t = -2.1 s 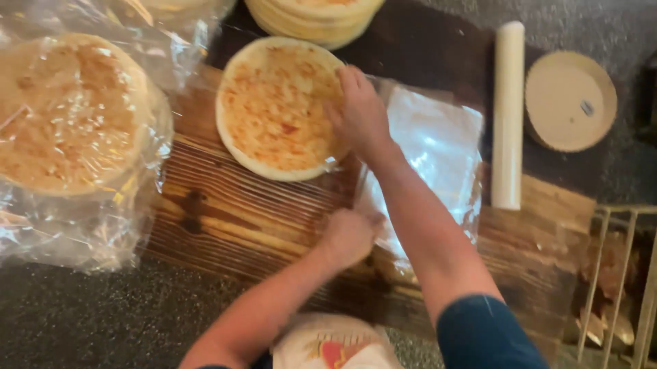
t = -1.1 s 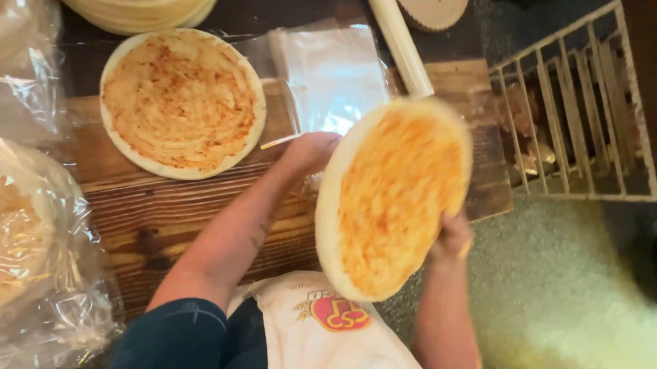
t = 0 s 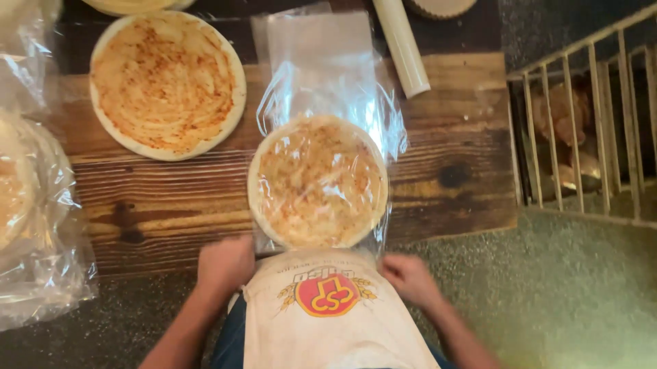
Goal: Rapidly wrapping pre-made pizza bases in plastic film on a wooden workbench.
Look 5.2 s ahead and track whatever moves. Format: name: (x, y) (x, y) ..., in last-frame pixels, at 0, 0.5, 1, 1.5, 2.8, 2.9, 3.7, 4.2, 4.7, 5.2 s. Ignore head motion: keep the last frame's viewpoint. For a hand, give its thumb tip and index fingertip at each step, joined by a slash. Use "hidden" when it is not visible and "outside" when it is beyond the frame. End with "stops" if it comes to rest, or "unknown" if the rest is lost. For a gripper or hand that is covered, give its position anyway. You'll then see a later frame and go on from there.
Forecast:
sauced pizza base: (318, 184) (215, 192) outside outside hidden hidden outside stops
clear plastic bag: (320, 174) (215, 160) outside (1, 199) hidden hidden outside stops
clear plastic bag: hidden hidden hidden hidden (327, 94) (327, 94) (327, 95) (286, 79) (292, 86) (189, 98)
left hand: (248, 246)/(246, 247) outside outside outside (355, 123)/(353, 122) (354, 121)/(352, 122) (331, 97)/(334, 98) (259, 81)/(254, 82) (214, 92)/(218, 95) (169, 93)/(164, 109)
right hand: (384, 268)/(388, 270) (374, 81)/(352, 67) (4, 278)/(8, 268) outside/(9, 160) (393, 160)/(392, 150) (394, 151)/(395, 141) (339, 115)/(349, 121) (321, 77)/(303, 83) (374, 84)/(379, 77) (265, 111)/(260, 81)

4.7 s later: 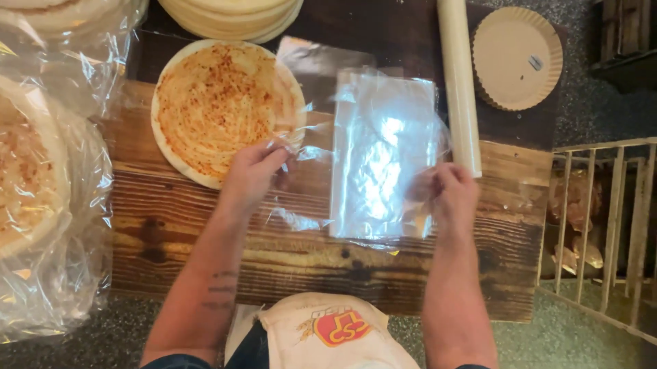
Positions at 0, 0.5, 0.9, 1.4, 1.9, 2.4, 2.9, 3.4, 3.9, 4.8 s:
sauced pizza base: (228, 113) (228, 113) (228, 113) (228, 113) (228, 113) (228, 113) (228, 113) (187, 124) (396, 335) (343, 262)
clear plastic bag: (354, 149) (258, 144) (154, 51) (302, 163) (355, 183) (373, 153) (365, 153) (356, 160) (340, 149) (341, 164)
left hand: (289, 152)/(292, 157) (248, 149)/(242, 166) (205, 87)/(191, 84) (354, 159)/(348, 160) (301, 213)/(303, 214) (306, 215)/(313, 211) (336, 232)/(337, 225) (332, 226)/(338, 226) (347, 208)/(349, 206) (281, 225)/(273, 217)
right hand: (437, 171)/(444, 166) (322, 166)/(325, 136) (361, 156)/(358, 138) (382, 253)/(386, 250) (389, 254)/(403, 248) (428, 226)/(432, 218) (306, 153)/(311, 124) (208, 102)/(216, 85) (436, 352)/(458, 292) (421, 260)/(424, 259)

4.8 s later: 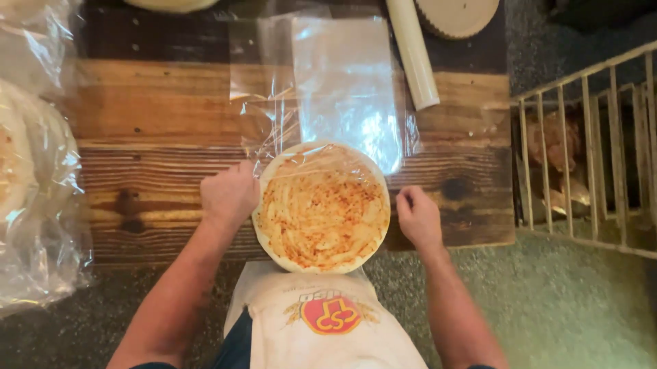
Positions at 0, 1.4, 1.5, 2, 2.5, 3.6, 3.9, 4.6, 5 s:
sauced pizza base: (321, 208) outside outside outside outside stops
clear plastic bag: (308, 123) outside outside outside outside stops
clear plastic bag: hidden hidden hidden hidden (328, 92) (342, 87) (312, 72) outside (234, 94)
left hand: (254, 179)/(245, 174) outside outside outside (252, 170)/(246, 144) (343, 96)/(339, 102) (245, 54)/(249, 55) outside (145, 137)/(142, 140)
right hand: (395, 194)/(399, 193) (154, 208)/(135, 199) outside (7, 107)/(8, 86) (310, 166)/(311, 160) (338, 119)/(339, 120) (347, 99)/(348, 110) (330, 13)/(349, 46) (308, 142)/(324, 148)

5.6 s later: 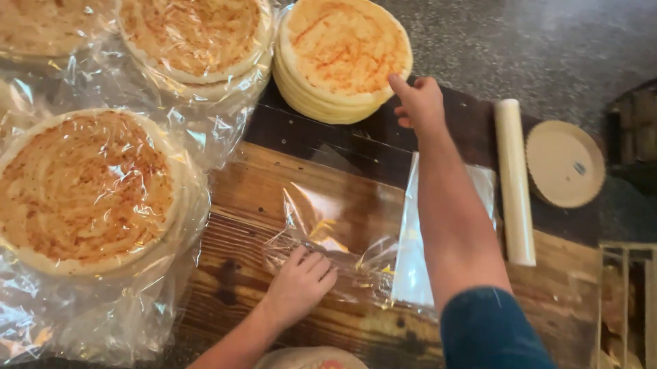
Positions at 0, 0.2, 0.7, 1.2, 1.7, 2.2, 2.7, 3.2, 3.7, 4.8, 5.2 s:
sauced pizza base: (346, 48) (347, 49) (488, 208) (331, 311) (330, 314) (348, 283) (259, 270) (266, 248) (265, 240) stops
clear plastic bag: (339, 231) (338, 230) (333, 226) (341, 203) (331, 241) (349, 262) (257, 295) (267, 271) (262, 261) stops
left hand: (329, 274)/(329, 274) (335, 266)/(336, 270) (351, 245)/(352, 245) (342, 248)/(338, 243) (263, 291)/(259, 284) (264, 221)/(251, 224) (119, 357)/(143, 347) (261, 317)/(266, 280) (473, 281)/(469, 264) (482, 298)/(467, 277) (475, 253)/(456, 244)
right hand: (391, 82)/(408, 89) (382, 78)/(393, 83) (597, 242)/(607, 197) (384, 335)/(404, 322) (400, 316)/(405, 318) (490, 324)/(485, 327) outside (349, 316)/(354, 297) (468, 365)/(466, 352) (492, 283)/(498, 279) (454, 288)/(459, 278)

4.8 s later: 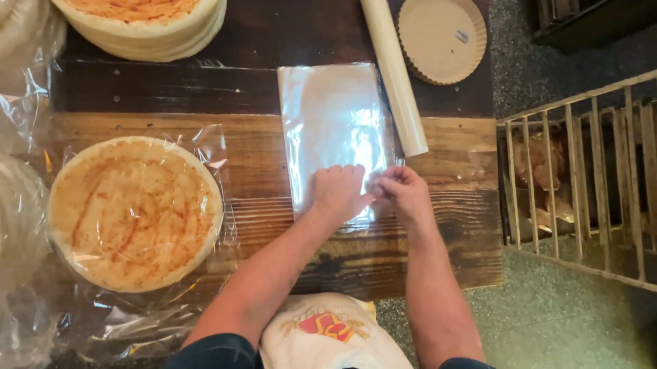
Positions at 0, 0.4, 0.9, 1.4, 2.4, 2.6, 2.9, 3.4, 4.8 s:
sauced pizza base: (133, 10) (133, 10) (133, 10) (133, 10) (133, 10) (133, 10) (133, 10) (133, 10) (300, 282)
clear plastic bag: (339, 147) (338, 149) (212, 118) (11, 71) (269, 191) (275, 200) (223, 170) (265, 171) (248, 149)
left hand: (374, 199)/(358, 183) (355, 156)/(343, 153) (186, 144)/(184, 149) outside (302, 225)/(300, 217) (225, 212)/(232, 205) (232, 223)/(237, 220) (255, 230)/(260, 227) (267, 203)/(275, 197)
right hand: (379, 181)/(385, 175) (337, 198)/(339, 186) (271, 157)/(276, 129) (282, 149)/(289, 128) (324, 221)/(328, 205) (340, 224)/(352, 218) (273, 253)/(286, 228) (329, 234)/(339, 199) (354, 247)/(359, 226)

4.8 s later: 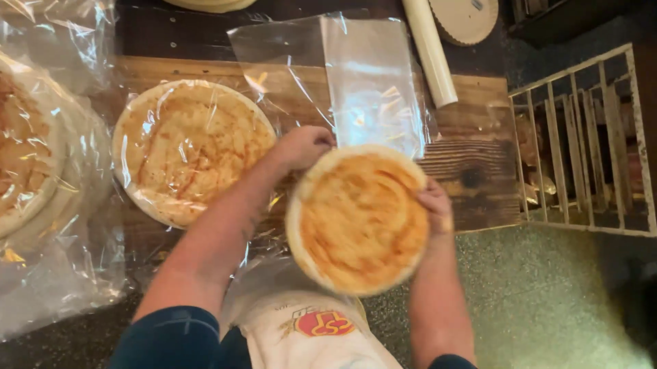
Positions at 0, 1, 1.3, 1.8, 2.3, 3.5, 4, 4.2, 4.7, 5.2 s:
sauced pizza base: (359, 220) (350, 191) (414, 174) (274, 46) (194, 149) (219, 128) stops
clear plastic bag: (313, 92) (377, 178) (468, 187) (307, 144) (196, 179) (233, 146) stops
clear plastic bag: hidden hidden hidden hidden (365, 91) (405, 67) (388, 55) (351, 58) outside (378, 42)
left hand: (327, 146)/(331, 143) (283, 222)/(284, 228) (326, 201)/(336, 198) (5, 149)/(19, 158) (231, 233)/(221, 188) (409, 104)/(404, 107) (367, 62)/(369, 65) (317, 58)/(321, 59) outside (397, 87)/(398, 81)
right hand: (408, 184)/(409, 166) (414, 248)/(417, 252) (510, 241)/(502, 236) (486, 202)/(474, 177) (266, 148)/(273, 130) (427, 88)/(431, 89) (384, 84)/(394, 90) (368, 85)/(372, 74) (370, 57)/(356, 44) (425, 87)/(410, 90)

